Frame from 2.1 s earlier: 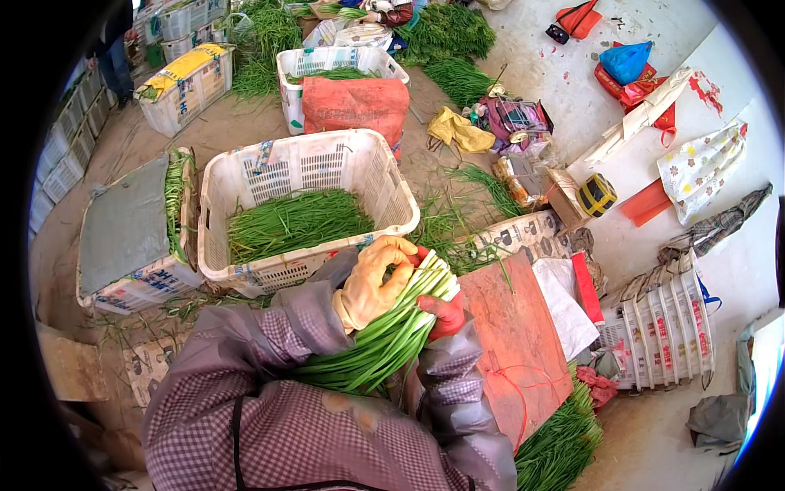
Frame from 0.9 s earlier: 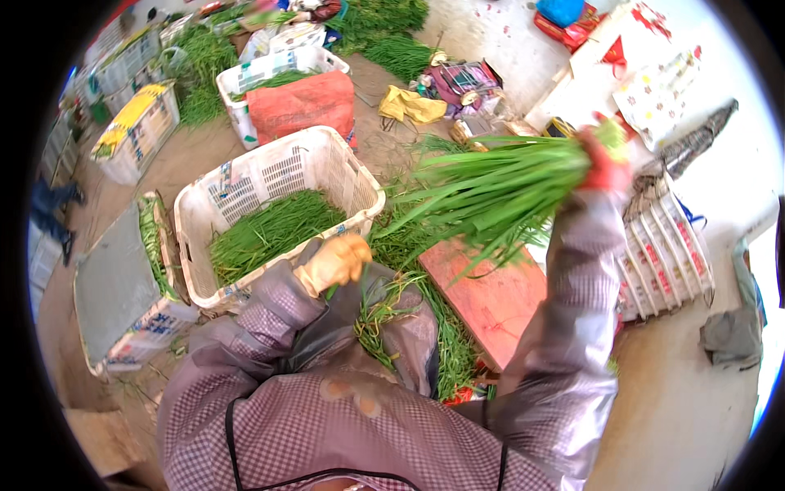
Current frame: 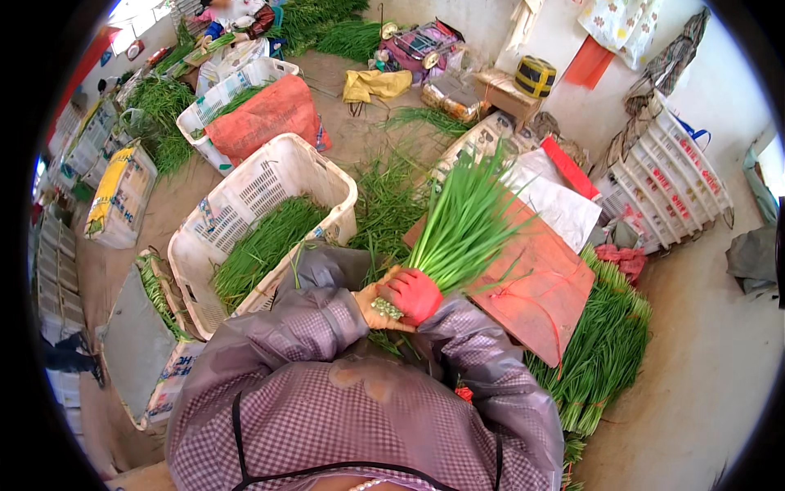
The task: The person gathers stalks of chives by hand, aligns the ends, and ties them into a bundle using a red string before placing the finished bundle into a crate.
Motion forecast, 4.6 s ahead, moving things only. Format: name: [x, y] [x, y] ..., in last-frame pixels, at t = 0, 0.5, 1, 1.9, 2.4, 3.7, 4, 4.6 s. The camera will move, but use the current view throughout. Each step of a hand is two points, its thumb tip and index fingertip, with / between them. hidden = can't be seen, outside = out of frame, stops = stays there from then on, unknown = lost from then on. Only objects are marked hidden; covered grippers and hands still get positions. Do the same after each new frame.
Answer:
bunch of trimmed chives with white ends: [451, 239] [450, 261] [442, 248] [424, 197] [418, 180] [412, 167] [402, 176] [368, 119]
single yellowish chive leaf: hidden hidden hidden hidden [410, 152] [453, 149] [212, 323] [279, 288]
left hand: [397, 287]/[416, 290] [405, 318]/[411, 324] [416, 324]/[419, 315] [407, 284]/[405, 251] [394, 278]/[405, 254] [389, 269]/[386, 243] [385, 273]/[383, 251] [350, 236]/[337, 200]
right hand: [391, 310]/[376, 290] [424, 289]/[412, 292] [414, 289]/[414, 284] [394, 249]/[394, 237] [428, 169]/[433, 149] [358, 228]/[355, 220] [282, 342]/[292, 348] [343, 262]/[336, 217]

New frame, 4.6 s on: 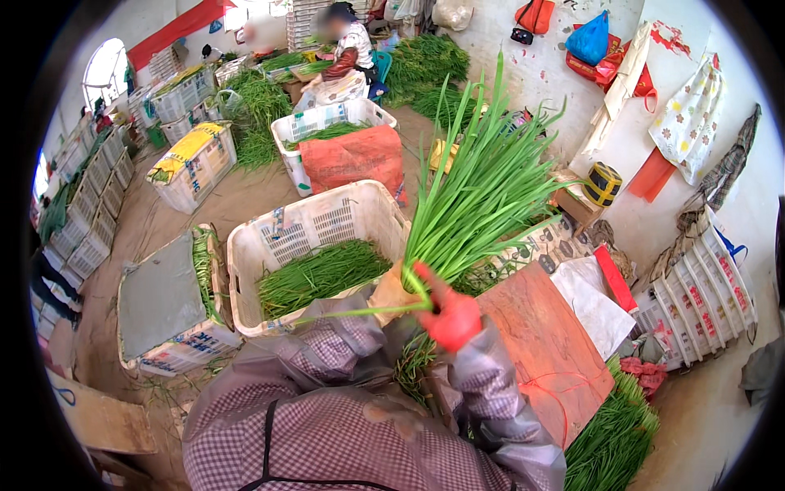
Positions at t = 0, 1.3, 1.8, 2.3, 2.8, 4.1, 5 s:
bunch of trimmed chives with white ends: [469, 196] [497, 228] [479, 258] [468, 260] [442, 185] [411, 207] [450, 235]
single yellowish chive leaf: [362, 312] [329, 360] stops
left hand: [423, 292]/[421, 258] [404, 273]/[407, 240] [411, 275]/[415, 246] [406, 266]/[416, 235] [409, 271]/[417, 246] [392, 273]/[410, 269] [415, 305]/[436, 304]
right hand: [414, 312]/[421, 272] [613, 263]/[609, 249] [557, 222]/[543, 174] [528, 273]/[530, 224] [544, 356]/[533, 338] [416, 314]/[401, 326] [487, 244]/[499, 207]

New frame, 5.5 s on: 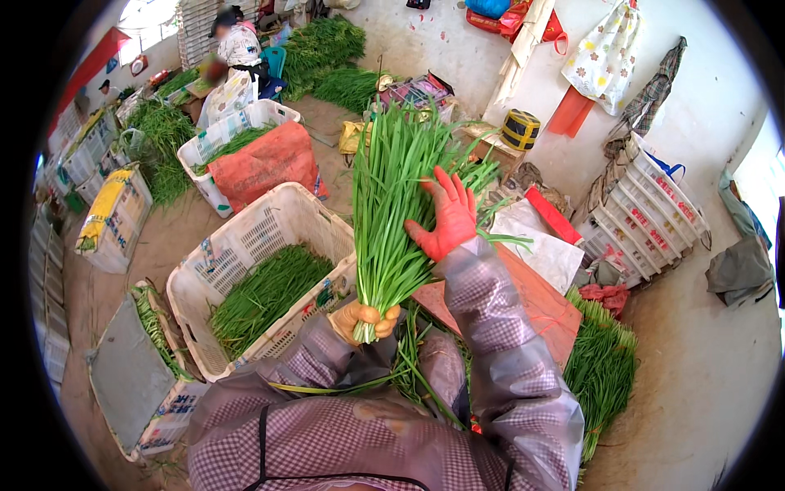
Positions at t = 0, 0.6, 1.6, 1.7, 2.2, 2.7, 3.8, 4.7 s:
bunch of trimmed chives with white ends: [392, 221] [412, 228] [423, 250] [413, 238] [490, 238] [546, 271] [591, 261] [564, 250]
left hand: [372, 315]/[396, 302] [379, 325]/[405, 311] [394, 317]/[409, 307] [400, 310]/[411, 299] [435, 310]/[436, 287] [483, 326]/[492, 267] [439, 276]/[445, 281] [532, 301]/[544, 263]
right hand: [411, 225]/[426, 180] [428, 237]/[424, 218] [569, 210]/[570, 202] [540, 269]/[540, 252] [460, 279]/[445, 260] [516, 282]/[507, 270] [559, 269]/[554, 257] [512, 277]/[522, 261]

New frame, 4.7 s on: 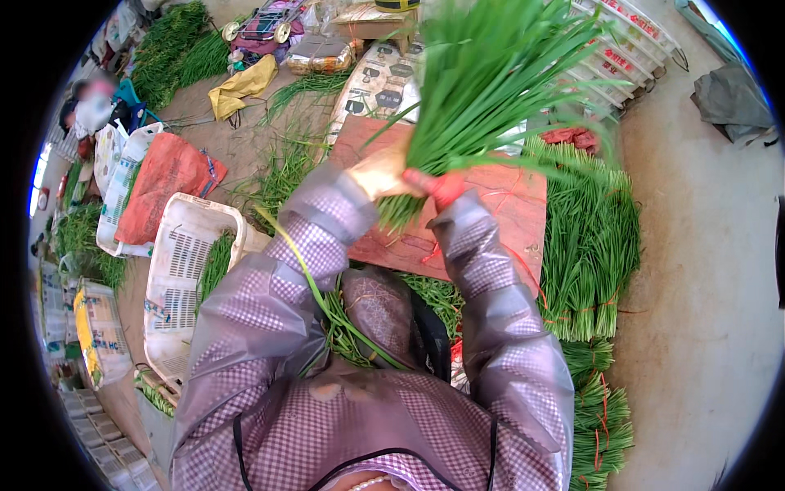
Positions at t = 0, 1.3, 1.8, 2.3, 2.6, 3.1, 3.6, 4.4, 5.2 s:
bunch of trimmed chives with white ends: [466, 104] [506, 209] [552, 210] [508, 215] [542, 218] [610, 221] [437, 191] [440, 184] [434, 180]
red string: [521, 263] [521, 263] [521, 263] [432, 186] [453, 211] [436, 198] [436, 198] hidden hidden
left hand: [437, 200]/[441, 134] [398, 193]/[411, 179] [427, 233]/[428, 230] [386, 205]/[388, 201] [405, 202]/[408, 197] [415, 216]/[419, 209] [385, 213]/[388, 208] [443, 252]/[401, 198] [439, 250]/[403, 206]
right hand: [404, 171]/[416, 142] [505, 237]/[483, 211] [555, 247]/[526, 205] [508, 236]/[489, 213] [553, 243]/[527, 211] [627, 258]/[596, 194] [432, 203]/[414, 201] [509, 197]/[509, 192] [454, 188]/[459, 182]

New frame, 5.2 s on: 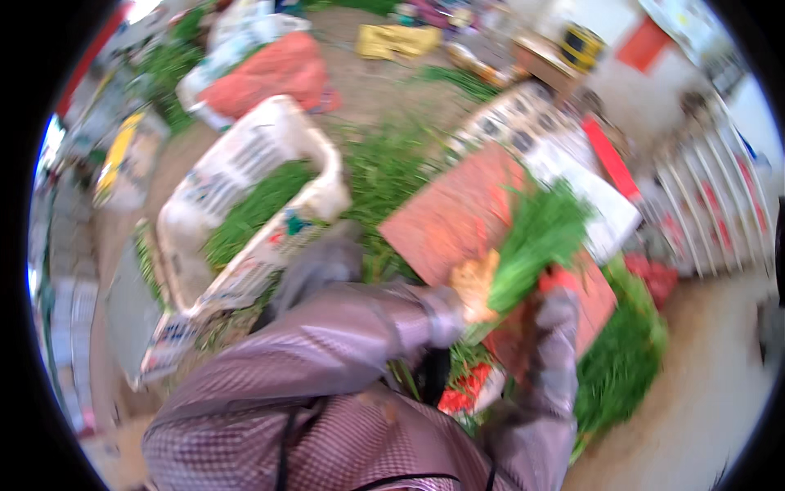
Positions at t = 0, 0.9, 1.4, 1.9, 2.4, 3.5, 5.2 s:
bunch of trimmed chives with white ends: [530, 252] [527, 257] [517, 219] stops
bunch of untrimmed chives: hidden hidden hidden hidden [257, 240] [275, 259] [248, 233]
left hand: [495, 314]/[490, 256] [437, 222]/[444, 206] [203, 245]/[195, 232] [231, 262]/[215, 234] [228, 259]/[220, 236] [251, 299]/[256, 295] [220, 248]/[208, 233]
right hand: [540, 268]/[545, 264] [506, 265]/[505, 247] [393, 220]/[384, 193] [319, 229]/[300, 203] [320, 233]/[302, 203] [313, 233]/[298, 202] [252, 224]/[245, 205]

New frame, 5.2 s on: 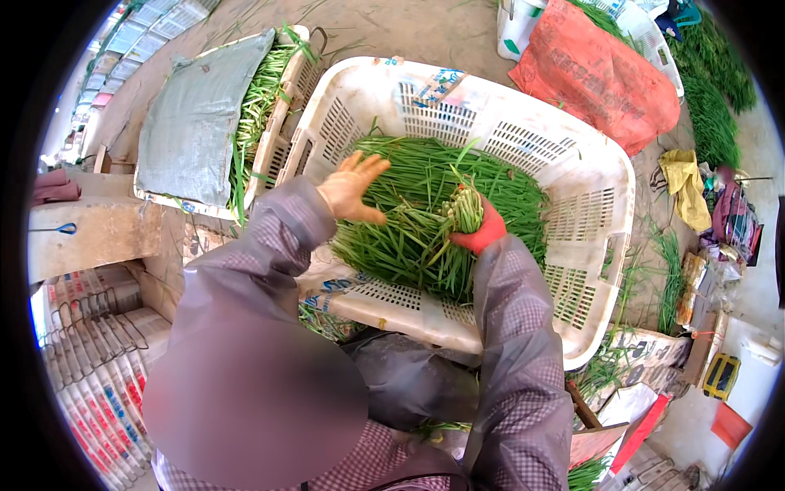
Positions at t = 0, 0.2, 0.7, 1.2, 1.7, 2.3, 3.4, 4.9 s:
bunch of untrimmed chives: [429, 236] [447, 235] [467, 241] [583, 290] [516, 286] [479, 254] [493, 292] [565, 487]
left hand: [379, 215]/[379, 161] [431, 257]/[439, 193] [439, 255]/[446, 216] [461, 254]/[478, 209] [526, 295]/[539, 281] [512, 279]/[526, 273] [435, 225]/[459, 269] outside
right hand: [445, 237]/[457, 189] [443, 242]/[457, 194] [467, 223]/[476, 199] [651, 316]/[679, 296] [569, 291]/[598, 280] [513, 266]/[545, 234] [410, 330]/[398, 307] outside/[540, 485]

